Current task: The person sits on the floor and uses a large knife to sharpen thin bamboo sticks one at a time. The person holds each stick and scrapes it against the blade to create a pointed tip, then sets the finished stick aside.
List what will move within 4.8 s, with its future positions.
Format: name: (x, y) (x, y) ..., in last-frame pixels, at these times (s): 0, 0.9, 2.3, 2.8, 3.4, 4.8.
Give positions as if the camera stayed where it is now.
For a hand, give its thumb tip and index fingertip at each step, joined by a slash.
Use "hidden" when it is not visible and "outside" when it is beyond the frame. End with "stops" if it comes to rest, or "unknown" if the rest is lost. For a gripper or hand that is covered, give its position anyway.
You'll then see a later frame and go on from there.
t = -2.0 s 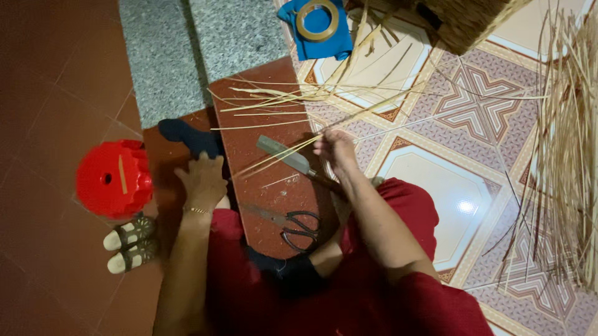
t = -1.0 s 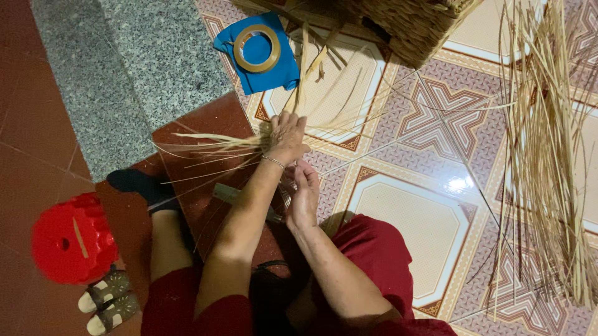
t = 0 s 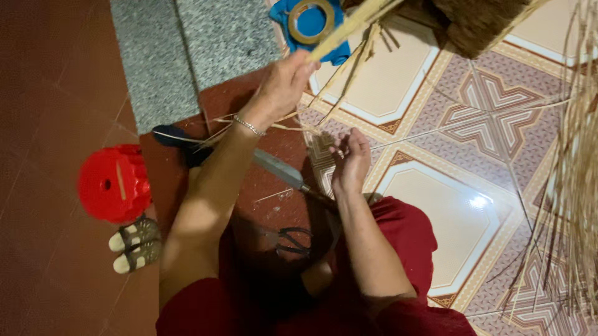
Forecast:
bundle of thin bamboo sticks: (297, 70) (320, 83) (173, 89) (210, 108) (237, 135) outside
left hand: (314, 61)/(315, 57) (318, 93)/(317, 100) (153, 91)/(151, 73) (217, 147)/(217, 132) (232, 167)/(245, 168) outside/(21, 266)
right hand: (354, 134)/(351, 130) (316, 138)/(307, 147) (249, 196)/(254, 146) (255, 186)/(256, 172) (303, 137)/(310, 90) (205, 180)/(201, 140)

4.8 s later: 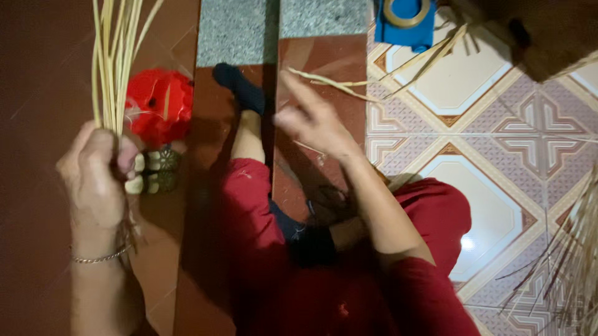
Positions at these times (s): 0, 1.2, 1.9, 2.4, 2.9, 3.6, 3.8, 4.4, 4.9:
bundle of thin bamboo sticks: (112, 117) (244, 145) (151, 174) (243, 198) (213, 192) (174, 244) (110, 242) (141, 241) (166, 222)
large knife with wooden handle: hidden (357, 132) (477, 156) (469, 147) stops
black-handled scissors: (320, 201) (320, 201) (320, 201) (320, 201) (320, 201) (317, 193) (316, 193) (316, 186) (326, 172)
left hand: (94, 132)/(130, 128) (237, 153)/(239, 148) (166, 170)/(163, 172) (268, 195)/(274, 197) (216, 196)/(218, 193) (198, 235)/(196, 240) (148, 206)/(144, 214) (163, 225)/(166, 226) (194, 214)/(196, 211)
right hand: (291, 115)/(295, 80) (376, 159)/(384, 146) (463, 188)/(479, 189) (482, 179)/(492, 175) (310, 245)/(300, 226) (340, 209)/(339, 183) (334, 208)/(336, 182) (333, 199)/(340, 180) (341, 194)/(352, 171)

